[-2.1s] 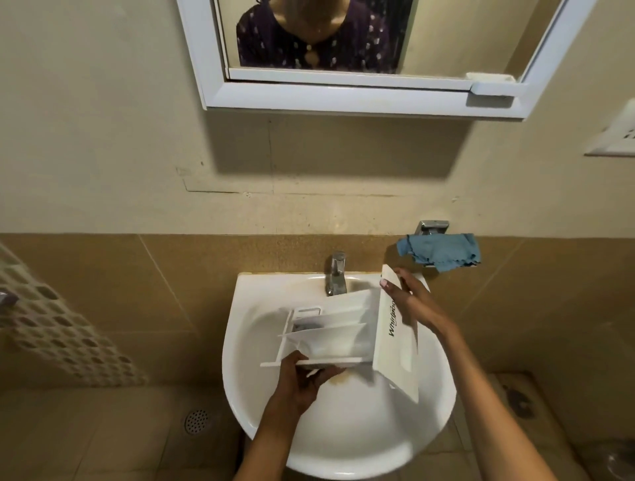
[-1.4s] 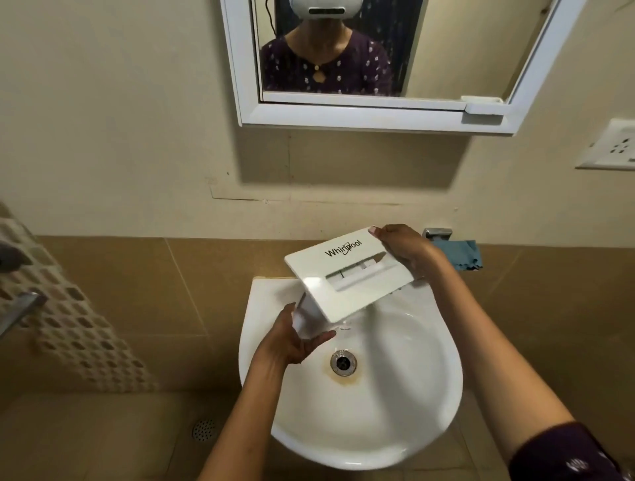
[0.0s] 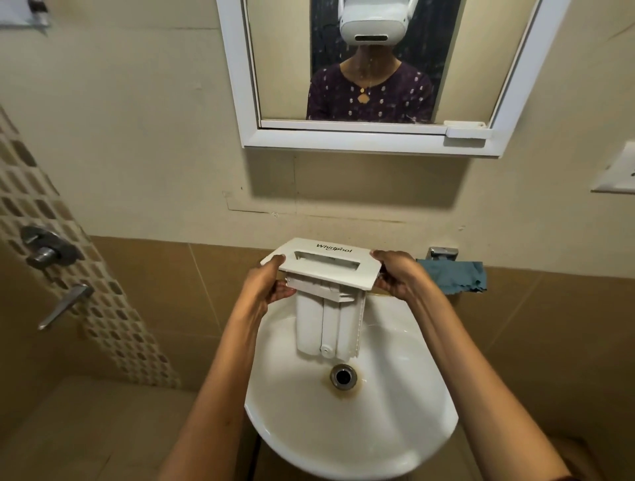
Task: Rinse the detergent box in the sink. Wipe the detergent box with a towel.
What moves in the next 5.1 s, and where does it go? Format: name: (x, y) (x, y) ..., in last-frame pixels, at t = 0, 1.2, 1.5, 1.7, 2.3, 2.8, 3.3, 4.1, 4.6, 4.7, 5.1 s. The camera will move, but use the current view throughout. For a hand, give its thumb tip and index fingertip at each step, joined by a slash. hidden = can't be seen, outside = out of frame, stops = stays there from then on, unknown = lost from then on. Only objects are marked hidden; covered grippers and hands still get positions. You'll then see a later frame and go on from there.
white detergent drawer: (326, 298) (294, 309) (206, 294) (111, 329) hidden hidden hidden hidden hidden hidden hidden
left hand: (284, 257)/(280, 264) (257, 273)/(257, 288) (190, 278)/(170, 284) (78, 328)/(60, 332) unknown
right hand: (371, 254)/(366, 260) (320, 261)/(316, 262) (223, 255)/(227, 258) (91, 291)/(104, 289) outside unknown

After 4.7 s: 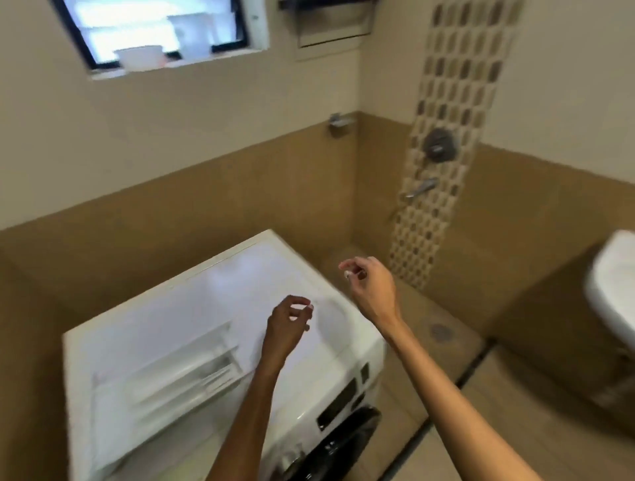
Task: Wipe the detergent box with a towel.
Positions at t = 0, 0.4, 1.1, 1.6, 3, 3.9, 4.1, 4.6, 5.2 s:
white detergent drawer: (167, 389) (167, 389) (167, 389) (167, 389) (167, 389) (167, 389) (167, 389) (189, 382) (193, 377)
blue towel: outside outside outside outside (607, 317) (283, 378) (234, 339) (149, 393) (164, 402)
left hand: (309, 305)/(311, 305) outside outside outside (590, 241)/(588, 262) (246, 346)/(262, 382) (138, 363)/(142, 373) (106, 376)/(94, 400) (108, 373)/(104, 397)
right hand: (350, 272)/(338, 267) outside outside outside (620, 245)/(617, 236) (283, 333)/(281, 340) (238, 311)/(230, 317) (135, 405)/(142, 415) (141, 414)/(158, 423)

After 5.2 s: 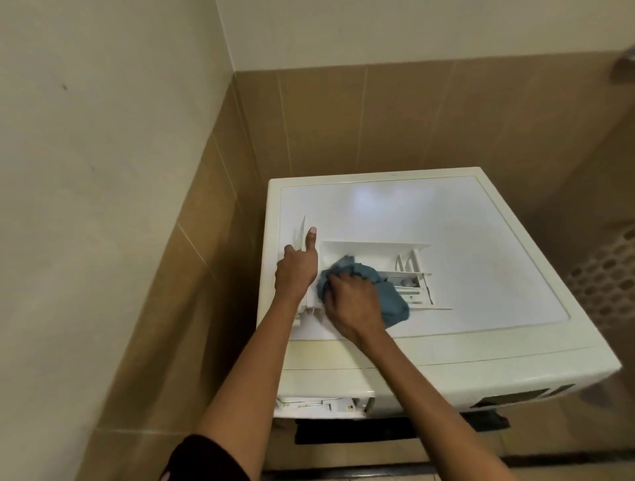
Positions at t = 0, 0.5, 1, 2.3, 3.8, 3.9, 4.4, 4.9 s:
blue towel: (367, 288) (367, 286) (392, 287) (396, 289) (357, 245) (352, 245) (384, 252) (408, 248)
right hand: (332, 284)/(336, 300) (322, 274)/(327, 286) (371, 292)/(364, 301) (386, 308)/(389, 319) (342, 253)/(343, 271) (334, 254)/(335, 267) (403, 251)/(410, 247) (403, 264)/(410, 250)

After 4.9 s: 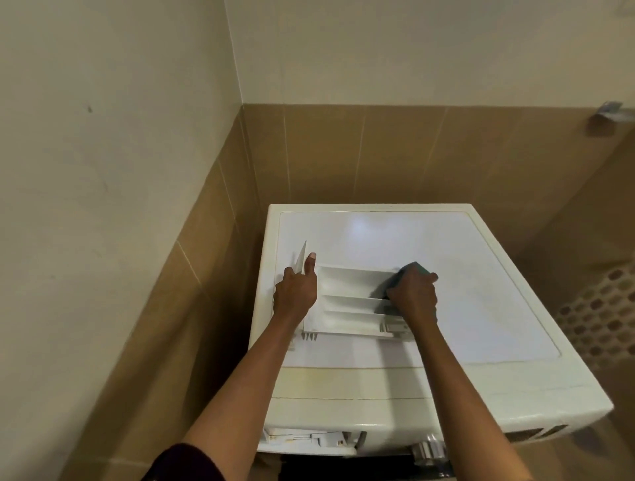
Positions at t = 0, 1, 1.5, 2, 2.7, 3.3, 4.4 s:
white detergent drawer: (357, 303) (359, 303) (359, 302) (357, 303) (356, 301) (355, 300) (370, 312)
blue towel: (403, 278) (439, 282) (360, 311) (341, 314) (316, 267) (315, 278) (347, 261)
left hand: (311, 256)/(295, 268) (311, 256)/(295, 270) (303, 253)/(297, 279) (305, 248)/(294, 271) (288, 255)/(303, 285) (287, 254)/(306, 284) (313, 280)/(311, 259)
right hand: (398, 293)/(405, 279) (452, 279)/(445, 267) (379, 331)/(357, 336) (357, 340)/(325, 339) (311, 274)/(309, 254) (314, 287)/(305, 280) (357, 260)/(339, 245)

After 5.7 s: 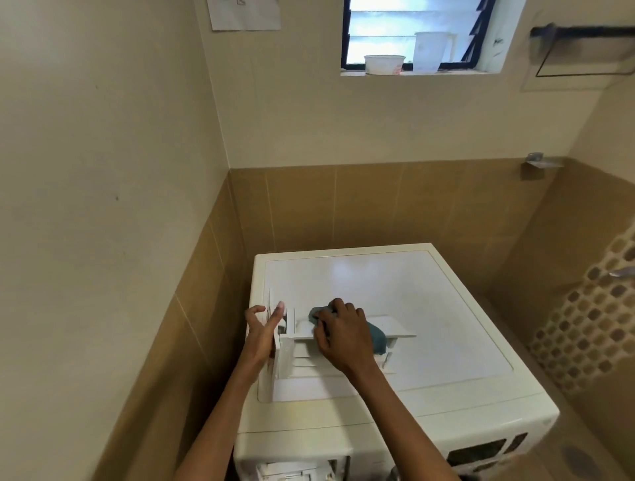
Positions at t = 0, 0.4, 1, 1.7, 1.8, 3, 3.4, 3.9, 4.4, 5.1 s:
white detergent drawer: (332, 347) (332, 345) (335, 345) (336, 342) (336, 343) (341, 343) (340, 340) (341, 357) (340, 360) (342, 362)
blue towel: (357, 329) (398, 338) (342, 328) (351, 329) (344, 329) (407, 329) (369, 330) (349, 356) (366, 354) (357, 367)
left hand: (281, 307)/(270, 305) (281, 297)/(275, 291) (273, 286)/(273, 290) (272, 289)/(271, 290) (272, 290)/(270, 289) (281, 290)/(270, 288) (286, 305)/(280, 293) (299, 350)/(289, 343) (286, 343)/(291, 322) (318, 334)/(275, 330)
right hand: (321, 324)/(319, 325) (354, 308)/(354, 314) (317, 329)/(303, 328) (310, 316)/(298, 320) (314, 326)/(301, 330) (410, 323)/(397, 330) (360, 331)/(340, 329) (350, 349)/(334, 344) (372, 354)/(356, 351) (324, 358)/(312, 342)

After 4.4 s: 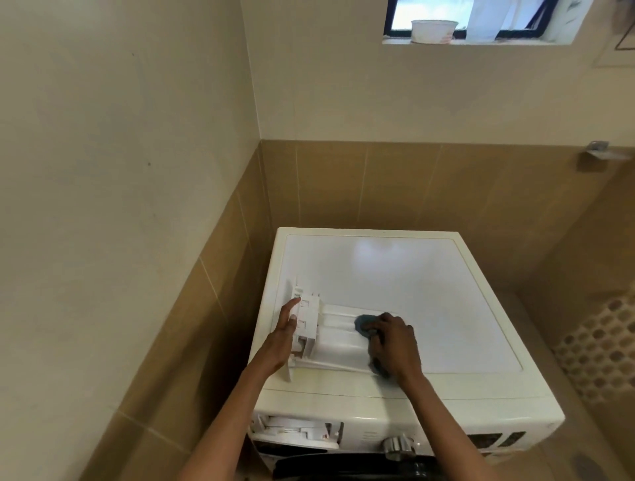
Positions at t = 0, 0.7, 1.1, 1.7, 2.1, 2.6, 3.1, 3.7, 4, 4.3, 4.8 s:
blue towel: (370, 334) (360, 345) (406, 353) (390, 343) (388, 335) (363, 318) (395, 309) (386, 319) (308, 303) (318, 331) (320, 329)
left hand: (294, 314)/(301, 296) (326, 310)/(286, 301) (326, 320)/(296, 308) (320, 310)/(292, 304) (316, 310)/(289, 305) (313, 308)/(288, 303) (316, 307)/(288, 303) (316, 308)/(287, 305) (281, 280)/(285, 293) (279, 283)/(287, 296) (282, 278)/(283, 290)
right hand: (376, 336)/(361, 330) (329, 333)/(320, 317) (389, 333)/(382, 333) (366, 308)/(360, 305) (351, 311)/(342, 312) (316, 309)/(315, 308) (347, 299)/(343, 291) (371, 300)/(371, 302) (302, 299)/(295, 294) (304, 344)/(294, 339) (306, 330)/(301, 329)

